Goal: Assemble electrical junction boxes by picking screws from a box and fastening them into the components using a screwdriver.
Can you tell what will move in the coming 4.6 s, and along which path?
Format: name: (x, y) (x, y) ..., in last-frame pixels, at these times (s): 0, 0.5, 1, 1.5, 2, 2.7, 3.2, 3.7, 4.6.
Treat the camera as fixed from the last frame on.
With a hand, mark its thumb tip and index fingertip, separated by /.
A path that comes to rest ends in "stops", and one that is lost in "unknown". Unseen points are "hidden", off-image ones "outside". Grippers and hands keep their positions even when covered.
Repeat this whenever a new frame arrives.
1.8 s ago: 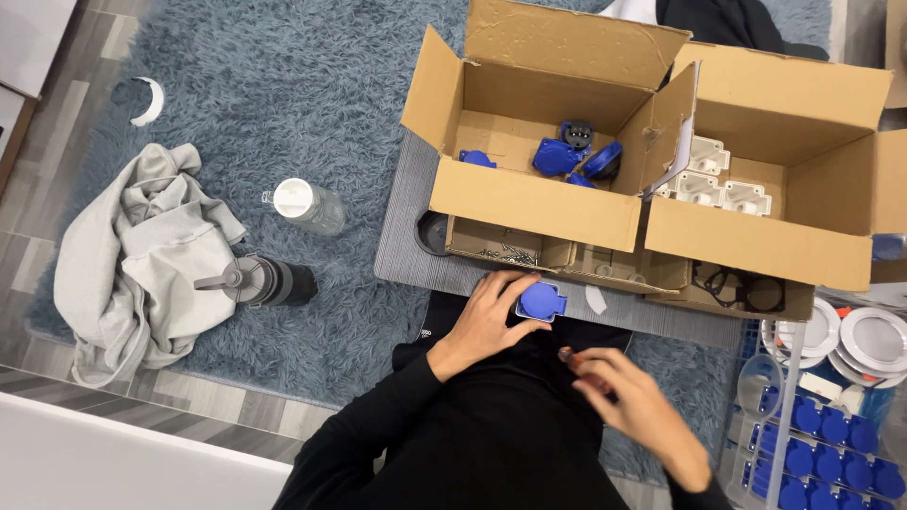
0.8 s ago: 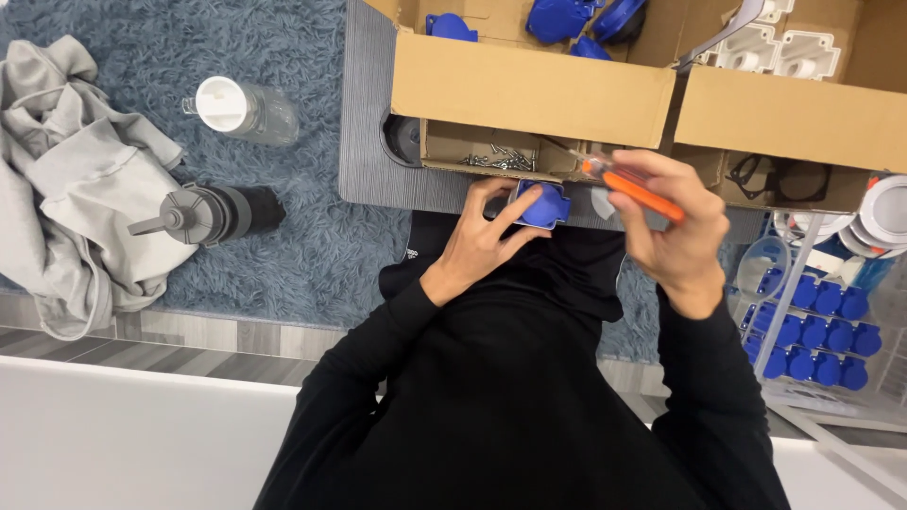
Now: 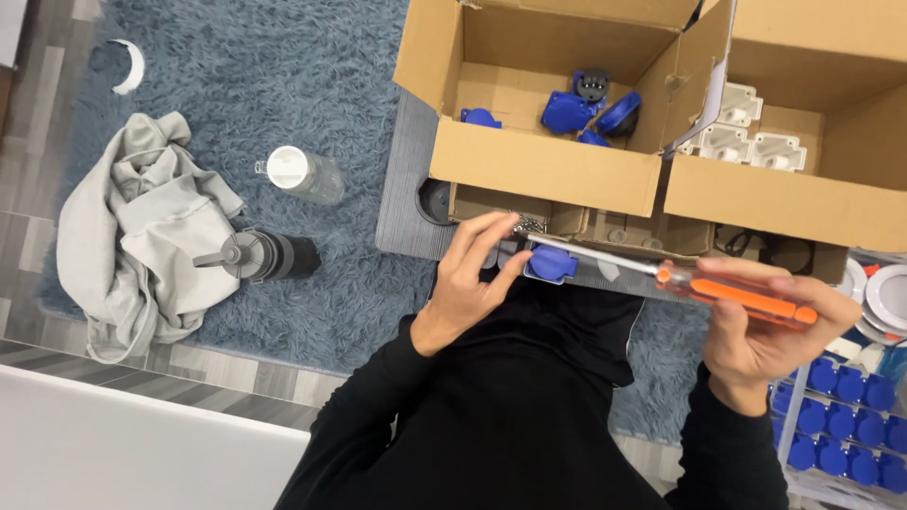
orange-handled screwdriver: (683, 279) (683, 286) (685, 290) (713, 300) (691, 249) (626, 230) (620, 225) (611, 226) (608, 236)
small metal screw: (520, 232) (522, 251) (531, 267) (566, 300) (582, 255) hidden hidden hidden hidden
left hand: (527, 252)/(515, 218) (521, 253)/(527, 243) (525, 273)/(537, 260) (558, 314)/(572, 293) (570, 294)/(554, 270) (562, 281)/(548, 263) stops
right hand: (724, 296)/(782, 288) (728, 302)/(786, 287) (724, 314)/(780, 286) (734, 318)/(821, 273) (704, 253)/(787, 217) (617, 242)/(671, 185) (614, 241)/(631, 173) (594, 239)/(624, 183) (603, 255)/(617, 192)

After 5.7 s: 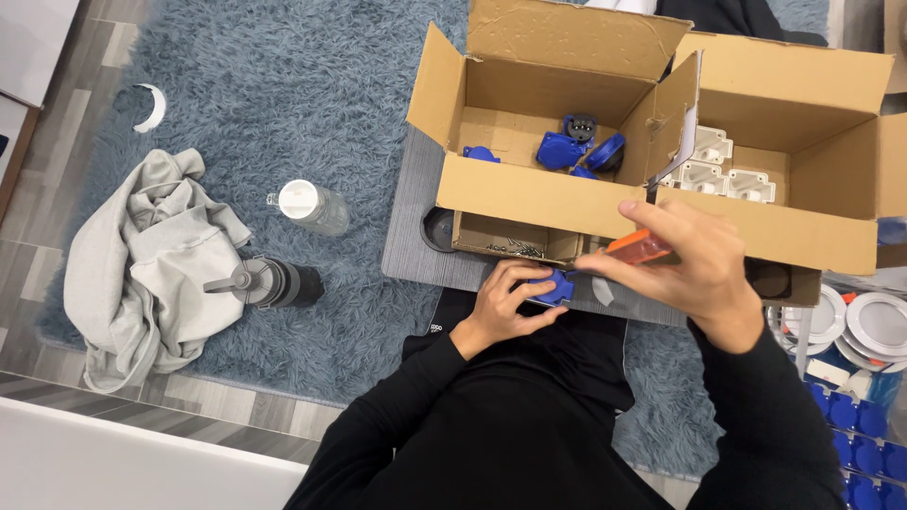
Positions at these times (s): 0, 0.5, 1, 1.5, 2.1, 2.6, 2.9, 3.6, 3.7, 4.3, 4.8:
right hand: (581, 268)/(628, 207) (625, 278)/(621, 215) (597, 272)/(618, 213) (602, 272)/(626, 212) (639, 276)/(627, 207) (577, 265)/(624, 202) (636, 277)/(618, 207) (599, 265)/(609, 201) (632, 269)/(616, 205) (578, 254)/(614, 207) (617, 277)/(610, 219)

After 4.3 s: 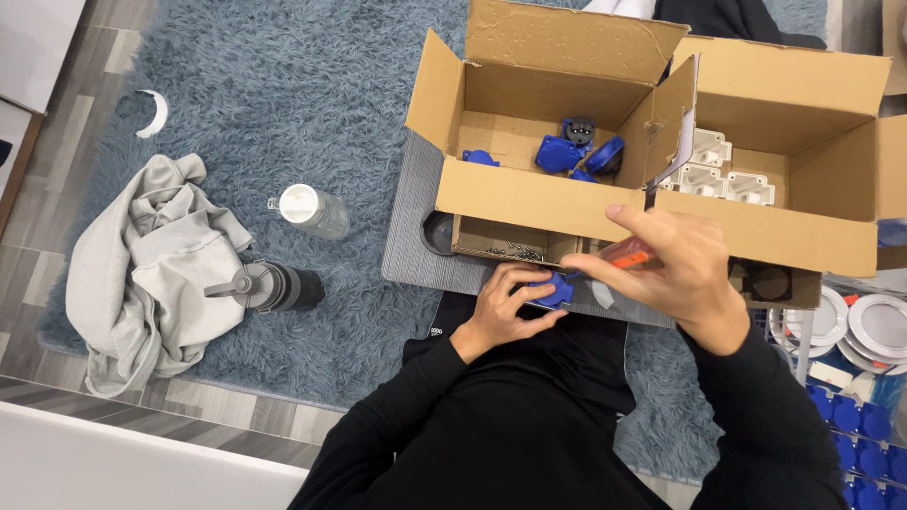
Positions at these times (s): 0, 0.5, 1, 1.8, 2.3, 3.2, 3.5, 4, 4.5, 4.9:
orange-handled screwdriver: (615, 256) (609, 255) (611, 259) (612, 258) (614, 258) (661, 266) (676, 282) (613, 285) (623, 284) (609, 269)
junction box with blue lid: (550, 290) (550, 290) (548, 289) (549, 288) (549, 288) (550, 291) (556, 299) (557, 309) (556, 309) (555, 293)
left hand: (563, 309)/(553, 288) (565, 308)/(551, 288) (565, 307)/(550, 287) (566, 307)/(551, 287) (565, 308)/(551, 287) (566, 312)/(552, 291) (571, 318)/(557, 296) (577, 331)/(558, 304) (574, 329)/(556, 303) (572, 315)/(556, 289)
right hand: (575, 256)/(610, 210) (613, 280)/(605, 222) (627, 273)/(613, 214) (628, 273)/(612, 221) (578, 264)/(618, 212) (655, 271)/(724, 220) (698, 289)/(774, 277) (613, 297)/(651, 299) (620, 299)/(655, 281) (608, 281)/(635, 258)

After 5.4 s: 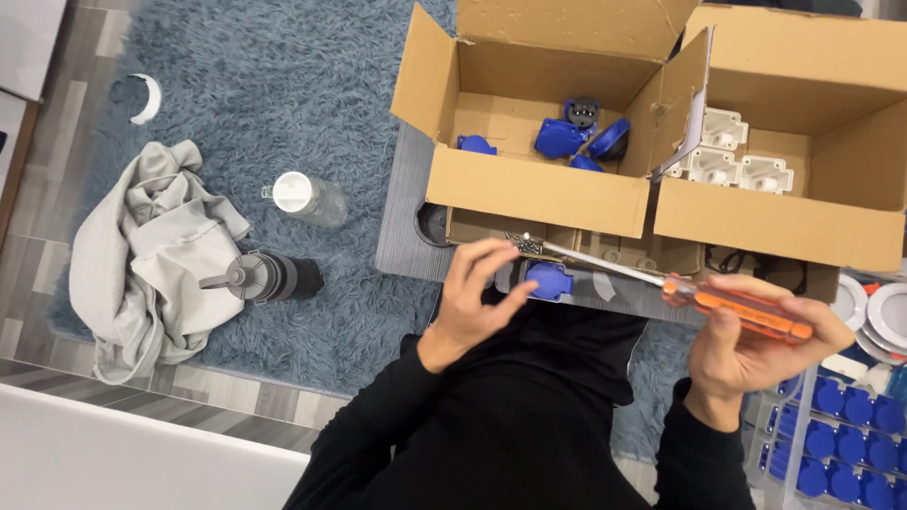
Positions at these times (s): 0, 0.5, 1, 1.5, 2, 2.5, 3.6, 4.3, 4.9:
orange-handled screwdriver: (683, 290) (690, 300) (693, 299) (689, 299) (689, 298) (715, 317) (670, 322) (692, 348) (661, 312)
junction box with blue lid: (547, 280) (547, 280) (547, 280) (547, 280) (547, 280) (551, 280) (550, 288) (562, 302) (557, 288)
small metal screw: (526, 244) (526, 254) (531, 257) (524, 265) (531, 277) (564, 308) (562, 305) (577, 315) hidden
left hand: (534, 282)/(513, 252) (529, 262)/(525, 243) (523, 262)/(524, 259) (521, 274)/(515, 266) (529, 283)/(523, 274) (569, 313)/(571, 301) (565, 304)/(565, 286) (570, 312)/(572, 300) (575, 304)/(572, 287)
right hand: (721, 304)/(785, 307) (736, 316)/(791, 313) (752, 314)/(800, 309) (747, 312)/(791, 309) (740, 313)/(794, 290) (761, 328)/(867, 309) (684, 338)/(767, 317) (733, 360)/(737, 329) (682, 338)/(744, 303)

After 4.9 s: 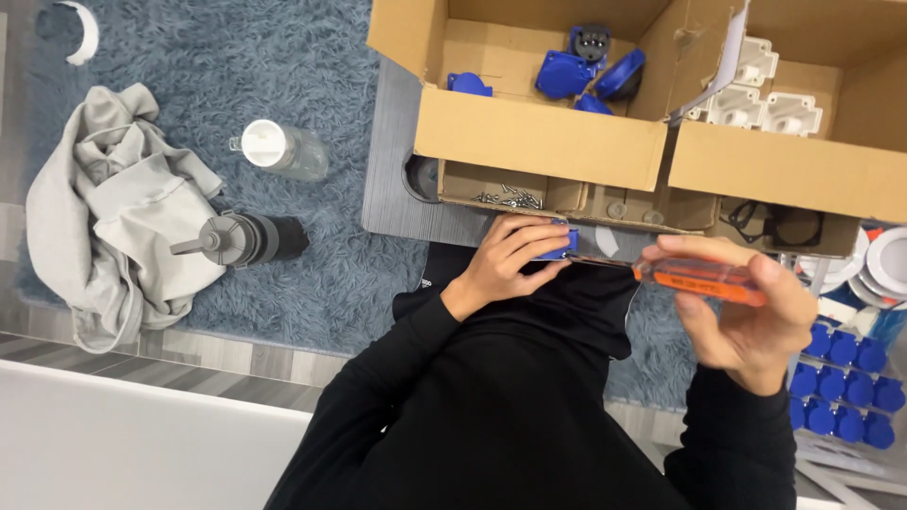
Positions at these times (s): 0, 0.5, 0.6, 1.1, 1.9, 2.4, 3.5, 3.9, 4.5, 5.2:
orange-handled screwdriver: (666, 272) (650, 272) (650, 270) (636, 267) (648, 266) (642, 262) (644, 259) (638, 267) (635, 261) (631, 262)
right hand: (685, 298)/(764, 265) (625, 271)/(716, 238) (615, 269)/(718, 234) (656, 291)/(683, 239) (684, 283)/(690, 224) (610, 267)/(682, 214) (596, 272)/(675, 207) (648, 293)/(658, 234) (615, 285)/(653, 221) (596, 274)/(647, 223)

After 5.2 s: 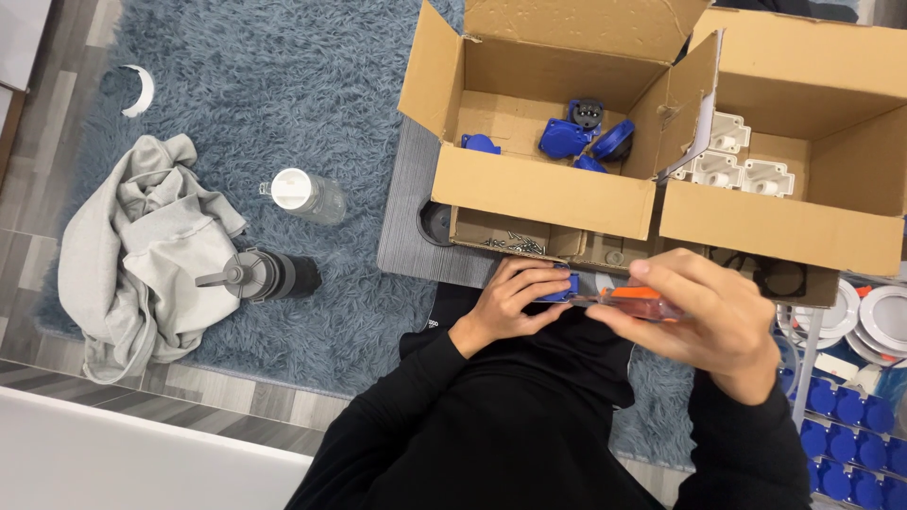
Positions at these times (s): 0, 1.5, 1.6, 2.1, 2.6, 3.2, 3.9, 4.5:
orange-handled screwdriver: (624, 299) (649, 278) (622, 271) (592, 252) (658, 282) (666, 293) (650, 300) (632, 300)
small metal screw: hidden hidden hidden hidden (532, 242) (519, 254) (501, 269) (478, 277)
left hand: (570, 300)/(568, 283) (573, 300)/(569, 284) (573, 303)/(569, 284) (572, 298)/(573, 284) (530, 263)/(524, 243) (509, 245)/(522, 237) (493, 272)/(494, 266) (499, 288)/(492, 259)
right hand: (593, 311)/(636, 263) (666, 294)/(750, 285) (633, 288)/(689, 270) (596, 260)/(632, 240) (685, 298)/(747, 294) (710, 313)/(772, 306) (703, 321)/(746, 313) (679, 314)/(731, 293)

